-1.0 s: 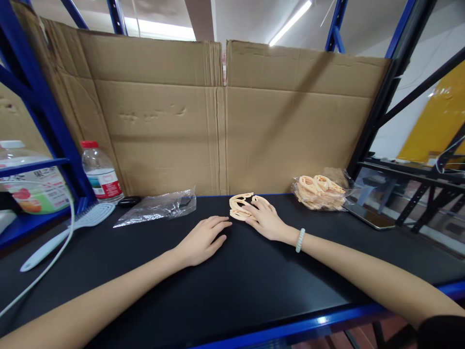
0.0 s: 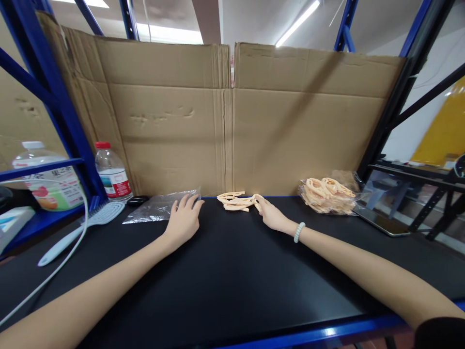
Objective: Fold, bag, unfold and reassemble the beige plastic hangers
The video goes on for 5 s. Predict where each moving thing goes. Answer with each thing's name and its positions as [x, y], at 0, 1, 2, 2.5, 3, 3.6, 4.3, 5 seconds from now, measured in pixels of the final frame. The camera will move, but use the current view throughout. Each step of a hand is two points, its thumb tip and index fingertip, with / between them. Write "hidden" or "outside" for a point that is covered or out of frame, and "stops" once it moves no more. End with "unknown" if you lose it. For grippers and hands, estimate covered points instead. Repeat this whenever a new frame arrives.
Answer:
beige folding hanger: [259, 202] [273, 202] [241, 236] [241, 226] [245, 224] [237, 251] [231, 271] [233, 274]
left hand: [194, 214]/[204, 203] [233, 245]/[245, 240] [239, 230]/[239, 240] [233, 219]/[231, 224] [238, 228]/[240, 232] [246, 243]/[247, 240] [245, 243]/[243, 252] [247, 245]/[240, 257]
right hand: [263, 213]/[254, 196] [281, 206]/[281, 204] [253, 239]/[249, 238] [261, 218]/[262, 223] [262, 218]/[271, 215] [256, 235]/[259, 234] [256, 244]/[255, 253] [255, 250]/[261, 260]

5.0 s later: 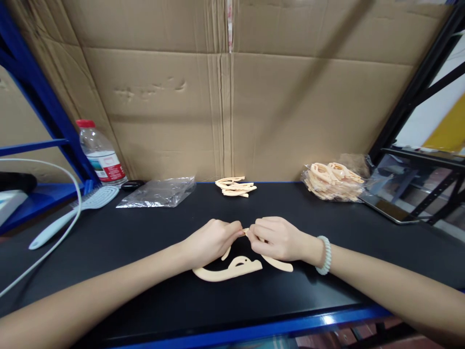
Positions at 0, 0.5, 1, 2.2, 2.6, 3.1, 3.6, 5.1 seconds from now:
beige folding hanger: [227, 262] [220, 240] [213, 227] [228, 230] [235, 222] [233, 221] [233, 219] [226, 215]
left hand: [243, 232]/[236, 244] [241, 221]/[234, 236] [231, 212]/[235, 212] [220, 200]/[234, 206] [239, 211]/[239, 221] [237, 209]/[235, 218] [237, 209]/[237, 223] [230, 204]/[228, 216]
right hand: [252, 238]/[258, 248] [259, 211]/[262, 214] [279, 215]/[273, 188] [240, 255]/[236, 248] [244, 247]/[241, 239] [245, 235]/[250, 230] [250, 232]/[253, 234] [248, 239]/[252, 244]

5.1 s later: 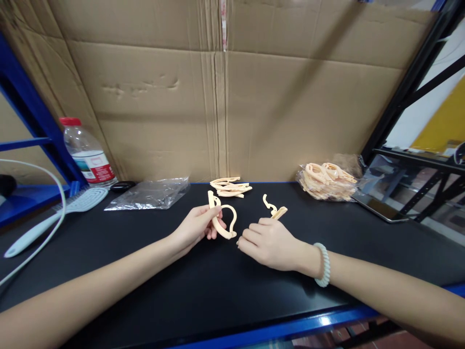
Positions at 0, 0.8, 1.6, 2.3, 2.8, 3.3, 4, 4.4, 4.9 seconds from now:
beige folding hanger: [221, 217] [219, 212] [219, 212] [228, 224] [229, 221] [226, 214] [228, 232] [226, 236] [204, 234]
curved beige hanger arm: [273, 218] [257, 212] [256, 206] [256, 201] stops
small beige hanger clip: hidden hidden hidden hidden hidden [259, 219] [260, 243] [262, 247] [275, 193]
left hand: [224, 206]/[222, 217] [220, 204]/[221, 212] [221, 204]/[222, 213] [237, 223]/[236, 222] [233, 220]/[237, 214] [227, 217]/[231, 211] [234, 226]/[232, 233] [234, 226]/[232, 237] [222, 202]/[219, 214]
right hand: [243, 241]/[247, 246] [264, 215]/[253, 214] [255, 228]/[250, 225] [248, 237]/[241, 240] [247, 227]/[235, 212] [251, 206]/[249, 205] [241, 224]/[241, 238] [243, 229]/[247, 242] [272, 197]/[264, 197]

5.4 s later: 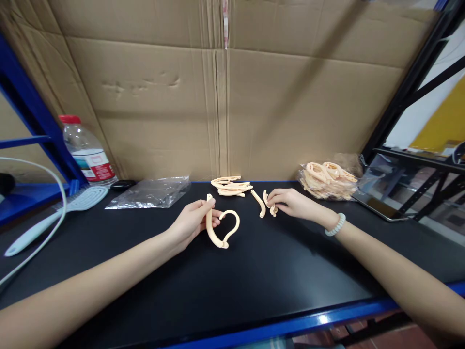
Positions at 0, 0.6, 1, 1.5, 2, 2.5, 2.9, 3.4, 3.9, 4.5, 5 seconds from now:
beige folding hanger: [213, 231] [214, 229] [226, 228] [233, 231] [228, 230] [230, 229] [218, 212] [235, 209] [228, 207] [226, 207] [220, 204]
beige hanger hook: hidden hidden hidden hidden hidden hidden [251, 228] [248, 221] [244, 208] stops
left hand: [216, 200]/[215, 208] [216, 200]/[214, 208] [222, 203]/[221, 200] [238, 236]/[239, 237] [233, 236]/[235, 244] [231, 236]/[235, 246] [235, 238]/[239, 249] [230, 229]/[238, 232] [228, 229]/[236, 227] [230, 228]/[236, 228] [226, 224]/[233, 222]
right hand: [275, 204]/[268, 212] [242, 253]/[229, 239] [243, 245]/[242, 244] [245, 241]/[246, 240] [242, 249]/[244, 246] [241, 251]/[245, 248] [245, 233]/[245, 235] [249, 225]/[243, 218] [252, 222]/[242, 221] [250, 225]/[240, 218] [270, 213]/[263, 201]

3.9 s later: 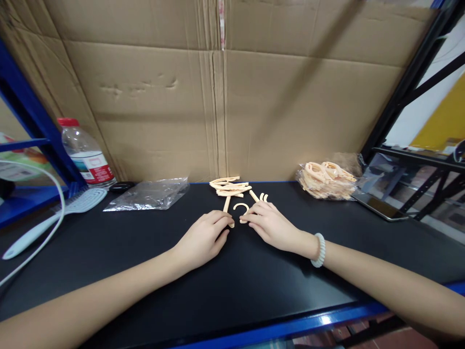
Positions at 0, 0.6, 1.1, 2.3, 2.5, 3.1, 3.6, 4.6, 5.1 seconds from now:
beige folding hanger: [226, 208] [223, 209] [218, 205] [217, 203] [216, 203] [220, 214] stops
beige folding hanger: [225, 182] [225, 182] [225, 182] [225, 182] [225, 182] [225, 182] [226, 181] [229, 170] [249, 216]
left hand: [226, 231]/[235, 228] [228, 230]/[234, 229] [224, 226]/[231, 223] [226, 223]/[224, 230] [227, 223]/[225, 231] [212, 209]/[216, 214] [213, 187]/[219, 182] [222, 177]/[221, 174] [237, 228]/[241, 215]
right hand: [250, 223]/[240, 222] [249, 226]/[239, 219] [268, 214]/[261, 202] [271, 197]/[278, 204] [259, 212]/[259, 212] [245, 240]/[237, 226] [252, 238]/[249, 242] [250, 233]/[251, 238] [258, 215]/[259, 217]

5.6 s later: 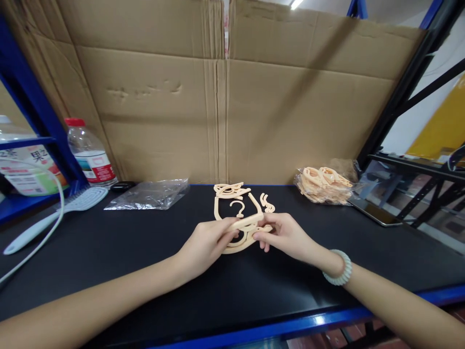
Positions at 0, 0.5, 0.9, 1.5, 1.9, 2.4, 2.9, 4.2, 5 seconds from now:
beige folding hanger: [243, 234] [237, 214] [237, 258] [233, 254] [229, 262] [228, 267] [221, 240] [229, 236] [233, 222]
small beige hanger clip: hidden hidden [269, 210] [271, 230] [271, 233] [276, 257] [291, 184] [270, 203] [270, 203]
left hand: [235, 230]/[241, 228] [224, 211]/[226, 221] [246, 235]/[246, 235] [240, 232]/[247, 237] [240, 236]/[238, 247] [243, 238]/[238, 254] [240, 220]/[241, 230] [230, 213]/[238, 210] [232, 216]/[233, 223]
right hand: [252, 237]/[253, 235] [262, 212]/[267, 213] [255, 226]/[259, 224] [252, 230]/[249, 228] [254, 234]/[247, 237] [260, 244]/[249, 244] [281, 189]/[275, 191] [241, 275]/[233, 257] [247, 239]/[248, 237]

